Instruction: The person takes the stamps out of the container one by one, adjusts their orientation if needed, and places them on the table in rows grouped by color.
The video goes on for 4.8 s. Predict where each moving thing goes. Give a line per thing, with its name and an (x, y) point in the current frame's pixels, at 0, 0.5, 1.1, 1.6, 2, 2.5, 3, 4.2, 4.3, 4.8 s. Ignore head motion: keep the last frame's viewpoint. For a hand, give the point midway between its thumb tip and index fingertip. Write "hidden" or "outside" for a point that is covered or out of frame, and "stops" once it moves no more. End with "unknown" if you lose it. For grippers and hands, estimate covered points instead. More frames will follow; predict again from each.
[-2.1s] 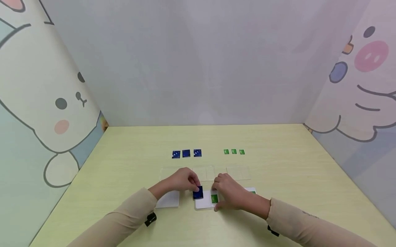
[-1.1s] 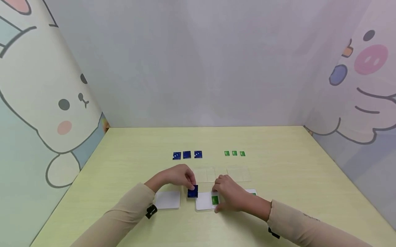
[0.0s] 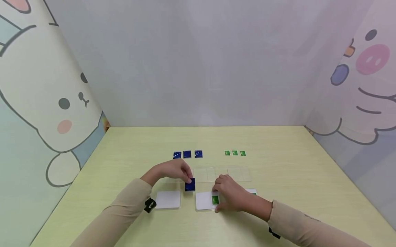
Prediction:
dark blue square stamp: (190, 185) (188, 184) (186, 182) (183, 180) (179, 179) (177, 178) (175, 177) (169, 168) (168, 167) (167, 165)
left hand: (190, 184) (188, 183) (186, 180) (182, 179) (179, 178) (177, 177) (174, 176) (168, 167) (167, 167) (167, 164)

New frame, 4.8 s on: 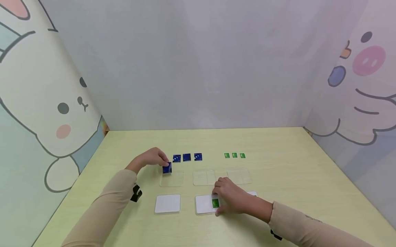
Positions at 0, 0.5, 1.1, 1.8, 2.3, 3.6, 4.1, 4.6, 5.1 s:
dark blue square stamp: (167, 168) (166, 165) (167, 162) (167, 159) stops
left hand: (166, 167) (166, 163) (166, 161) (166, 157) (166, 157) (171, 154) (186, 161) (201, 178) (209, 192)

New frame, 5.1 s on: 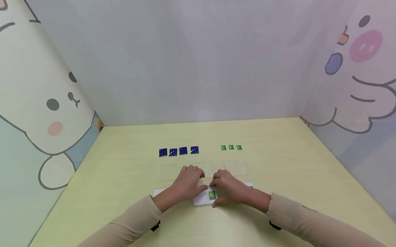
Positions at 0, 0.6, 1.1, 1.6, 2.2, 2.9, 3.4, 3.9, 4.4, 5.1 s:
small green stamp: (212, 195) (212, 195) (212, 195) (211, 194) (207, 192) (204, 189) (204, 190) (203, 187) (202, 183) (202, 177)
left hand: (206, 186) (209, 193) (210, 196) (209, 196) (208, 195) (204, 192) (203, 191) (202, 190) (201, 186) (201, 179)

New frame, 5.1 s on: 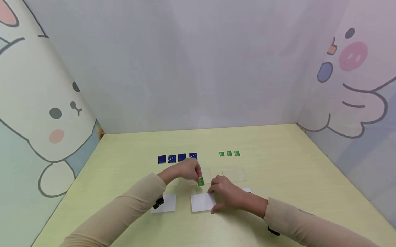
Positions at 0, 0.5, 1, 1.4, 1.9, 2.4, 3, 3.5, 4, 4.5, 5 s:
small green stamp: (200, 182) (199, 175) (200, 172) (201, 168) (203, 166) (206, 163) (207, 159) (208, 157) (210, 157) (213, 158) (215, 157)
left hand: (200, 184) (198, 177) (198, 172) (200, 169) (202, 166) (205, 164) (207, 160) (208, 157) (209, 157) (212, 157) (214, 157)

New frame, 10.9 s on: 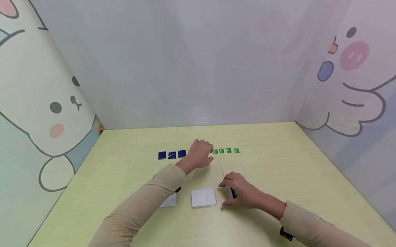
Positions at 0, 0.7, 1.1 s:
right hand: (221, 200) (228, 196) unknown

